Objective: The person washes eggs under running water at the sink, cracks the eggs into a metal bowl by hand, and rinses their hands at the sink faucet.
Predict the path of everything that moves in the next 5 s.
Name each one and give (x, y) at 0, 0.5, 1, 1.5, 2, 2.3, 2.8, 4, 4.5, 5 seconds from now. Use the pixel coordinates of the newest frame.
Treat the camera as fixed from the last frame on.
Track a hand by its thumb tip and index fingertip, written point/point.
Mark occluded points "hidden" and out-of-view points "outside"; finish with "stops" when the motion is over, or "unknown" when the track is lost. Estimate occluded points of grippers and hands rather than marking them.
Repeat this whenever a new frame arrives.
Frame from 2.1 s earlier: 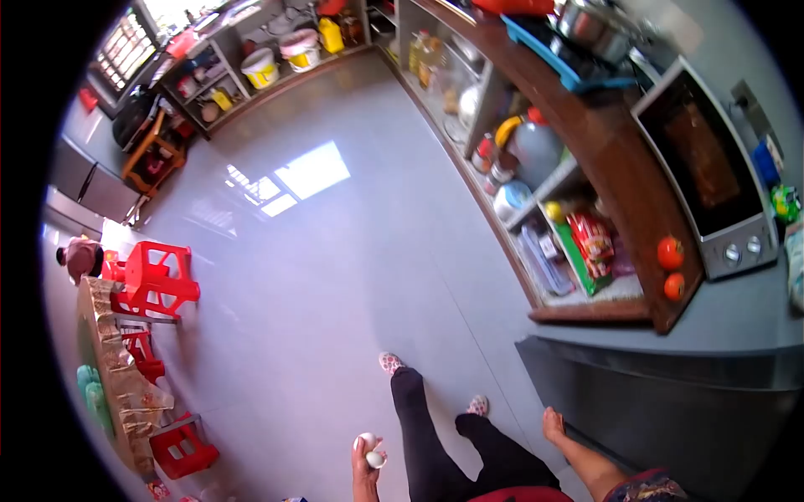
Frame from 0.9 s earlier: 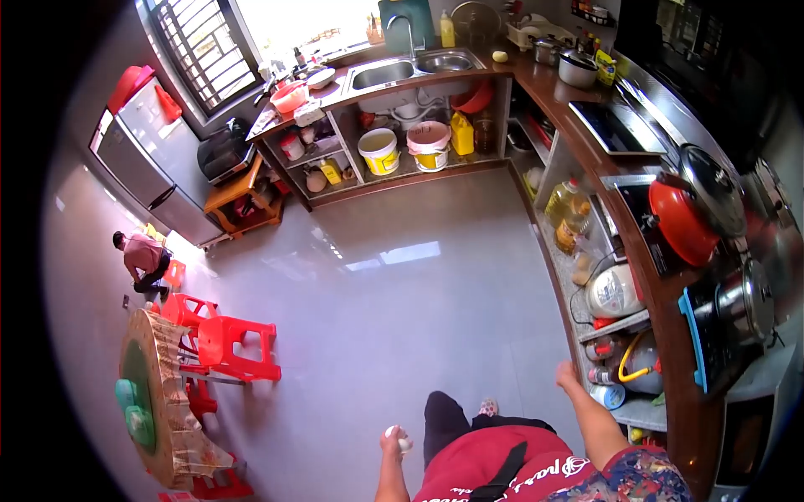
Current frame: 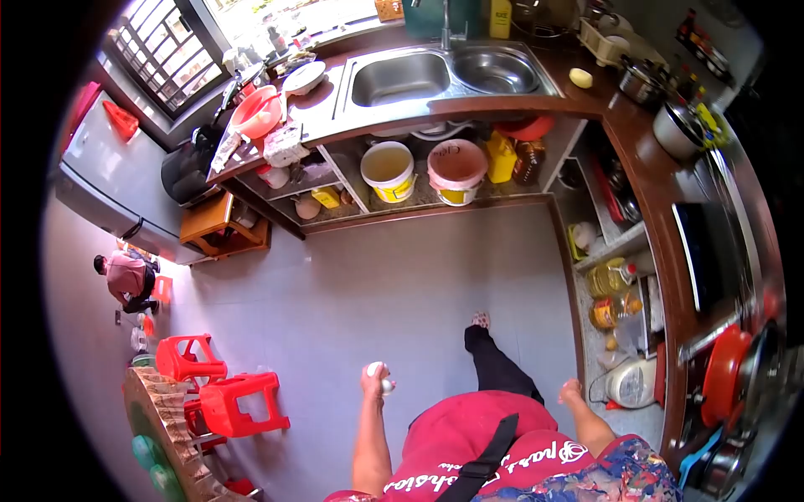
white egg: (376, 370) (376, 343) (330, 225) (370, 88) (406, 57) (417, 49) (412, 45) (438, 52) (442, 53) (459, 32)
pale greenish-white egg: (386, 385) (386, 354) (329, 237) (364, 95) (404, 65) (415, 56) (410, 58) (420, 46) (417, 48) (418, 56)
left hand: (382, 365)/(377, 365) (378, 332)/(375, 339) (334, 218)/(334, 226) (361, 82)/(378, 89) (395, 51)/(408, 58) (408, 43)/(421, 50) (400, 49)/(416, 51) (423, 43)/(425, 45) (420, 44)/(421, 48) (417, 48)/(423, 53)
right hand: (562, 389)/(561, 389) (470, 210)/(470, 214) (417, 167)/(422, 165) (464, 56)/(462, 59) (470, 25)/(469, 33) (461, 23)/(464, 24) (415, 38)/(413, 42) (438, 45)/(437, 50) (442, 44)/(445, 48) (455, 22)/(470, 22)

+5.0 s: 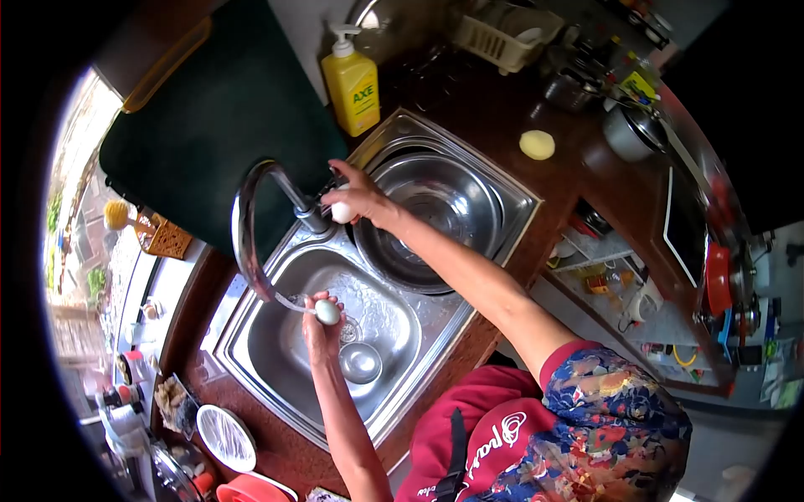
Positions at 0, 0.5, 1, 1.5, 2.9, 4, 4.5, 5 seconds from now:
white egg: (343, 210) (371, 337) (358, 375) (355, 379) hidden (361, 369) (358, 372) hidden
pale greenish-white egg: (327, 311) (357, 371) (364, 399) (363, 402) (375, 394) (378, 384) (386, 398) (394, 412)
small steel bowl: hidden hidden hidden hidden hidden (581, 301) (510, 326) (305, 449)
left hand: (306, 297)/(324, 296) (336, 340)/(357, 339) (334, 375)/(360, 369) (343, 380)/(352, 371) (367, 376)/(348, 374) (361, 365)/(348, 364) (365, 366)/(351, 366) (373, 398)/(378, 391)
right hand: (324, 198)/(333, 161) (359, 345)/(358, 331) (370, 394)/(343, 363) (376, 351)/(360, 331) (588, 214)/(599, 206) (599, 287)/(587, 287) (531, 304)/(506, 310) (291, 423)/(292, 436)

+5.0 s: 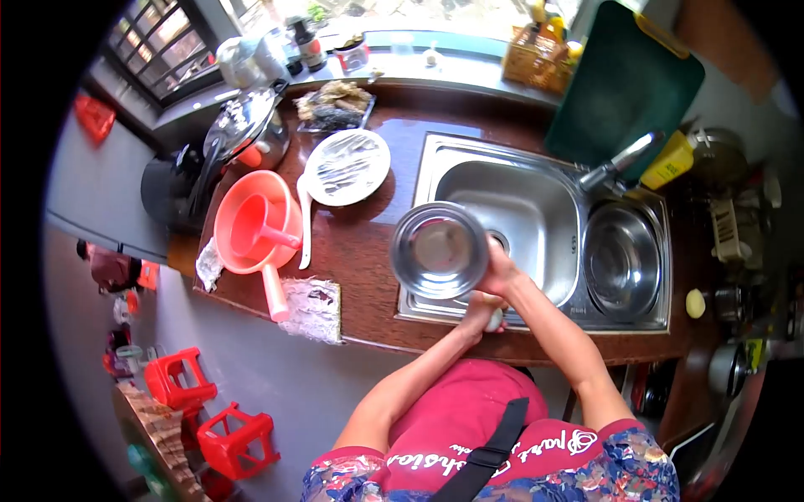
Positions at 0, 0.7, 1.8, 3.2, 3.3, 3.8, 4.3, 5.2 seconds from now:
white egg: hidden hidden hidden (465, 373) (461, 369) (461, 362) (455, 373) (391, 318)
small steel bowl: (440, 250) (367, 287) (367, 287) (380, 292) (383, 300) (379, 309) stops
left hand: (503, 294)/(505, 297) (495, 291)/(504, 298) (508, 269)/(502, 246) (371, 335)/(374, 326) (373, 342)/(376, 333) (373, 352)/(373, 334) (366, 354)/(366, 339) (363, 325)/(366, 302)
right hand: (476, 223)/(444, 232) (435, 256)/(434, 248) (557, 272)/(559, 250) (455, 377)/(477, 362) (451, 373)/(472, 359) (448, 364)/(473, 349) (469, 374)/(468, 356) (407, 314)/(404, 303)

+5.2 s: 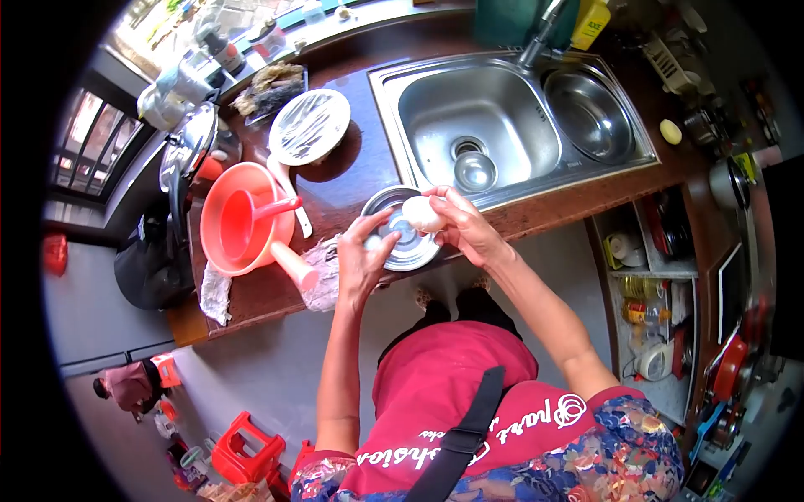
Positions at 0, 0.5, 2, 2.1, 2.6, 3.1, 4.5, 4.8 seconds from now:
white egg: (422, 213) (399, 218) (401, 220) (400, 220) (387, 219) (376, 209) (384, 202) (384, 199)
left hand: (397, 237)/(389, 215) (394, 229)/(392, 205) (396, 222)/(391, 214) (393, 223)/(389, 213) (381, 228)/(379, 208) (377, 230)/(371, 190) (388, 229)/(381, 168) (385, 223)/(382, 176)
right hand: (436, 197)/(426, 196) (400, 201)/(404, 206) (402, 219)/(401, 207) (406, 218)/(402, 204) (414, 224)/(396, 208) (422, 209)/(397, 196) (403, 199)/(383, 178) (405, 205)/(394, 177)

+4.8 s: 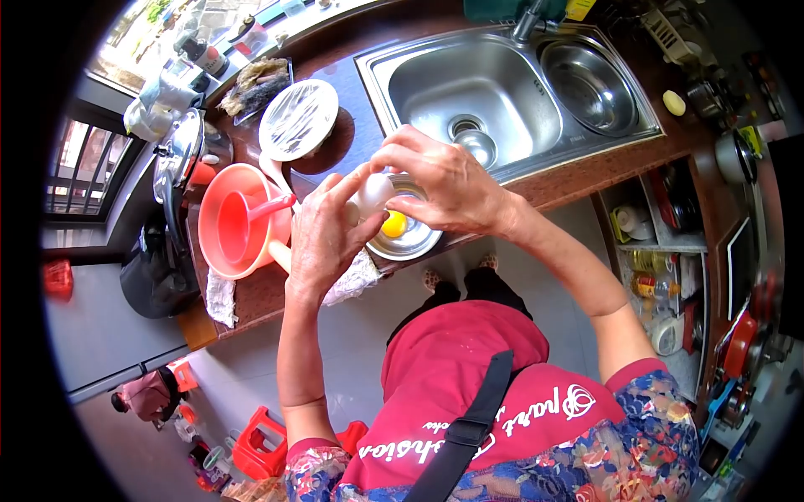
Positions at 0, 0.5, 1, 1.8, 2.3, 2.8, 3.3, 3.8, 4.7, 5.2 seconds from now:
white egg: (374, 192) (361, 199) (359, 199) (359, 197) (357, 197) (357, 198) stops
left hand: (379, 216)/(371, 168) (369, 219)/(355, 180) (366, 218)/(353, 179) (368, 214)/(353, 178) (367, 214)/(351, 178) (364, 219)/(349, 179) (364, 220)/(350, 180) stops
right hand: (397, 197)/(382, 169) (441, 257)/(415, 227) (433, 257)/(409, 229) (432, 250)/(419, 237) (437, 242)/(427, 234) (441, 236)/(430, 231) (445, 235)/(436, 232) stops

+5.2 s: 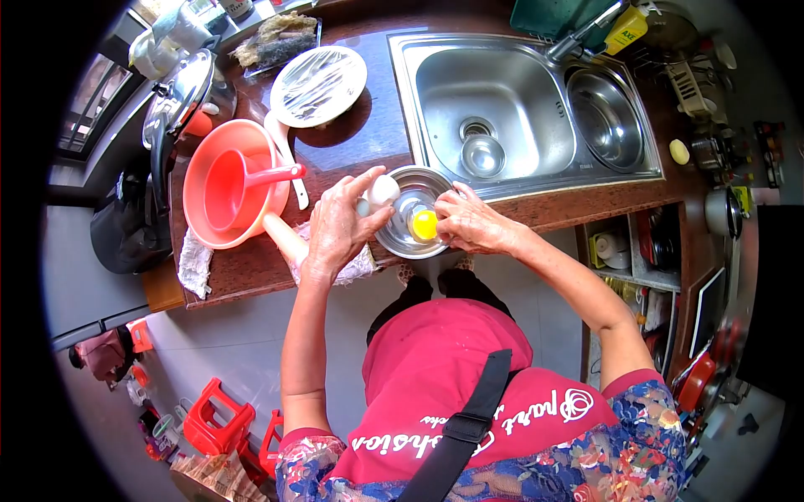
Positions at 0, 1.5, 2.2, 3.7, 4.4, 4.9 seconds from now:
white egg: (383, 191) (383, 198) (391, 195) (389, 194) (395, 187) (401, 176)
pale greenish-white egg: (363, 207) (363, 214) (369, 213) (368, 210) (375, 205) (386, 196)
left hand: (385, 212)/(380, 169) (385, 218)/(378, 177) (392, 218)/(385, 175) (393, 214)/(386, 173) (401, 207)/(392, 168) (415, 187)/(392, 162)
right hand: (455, 241)/(449, 237) (443, 229)/(443, 223) (439, 207)/(444, 212) (463, 223)/(447, 217) (497, 168)/(475, 156) (584, 63)/(592, 42)

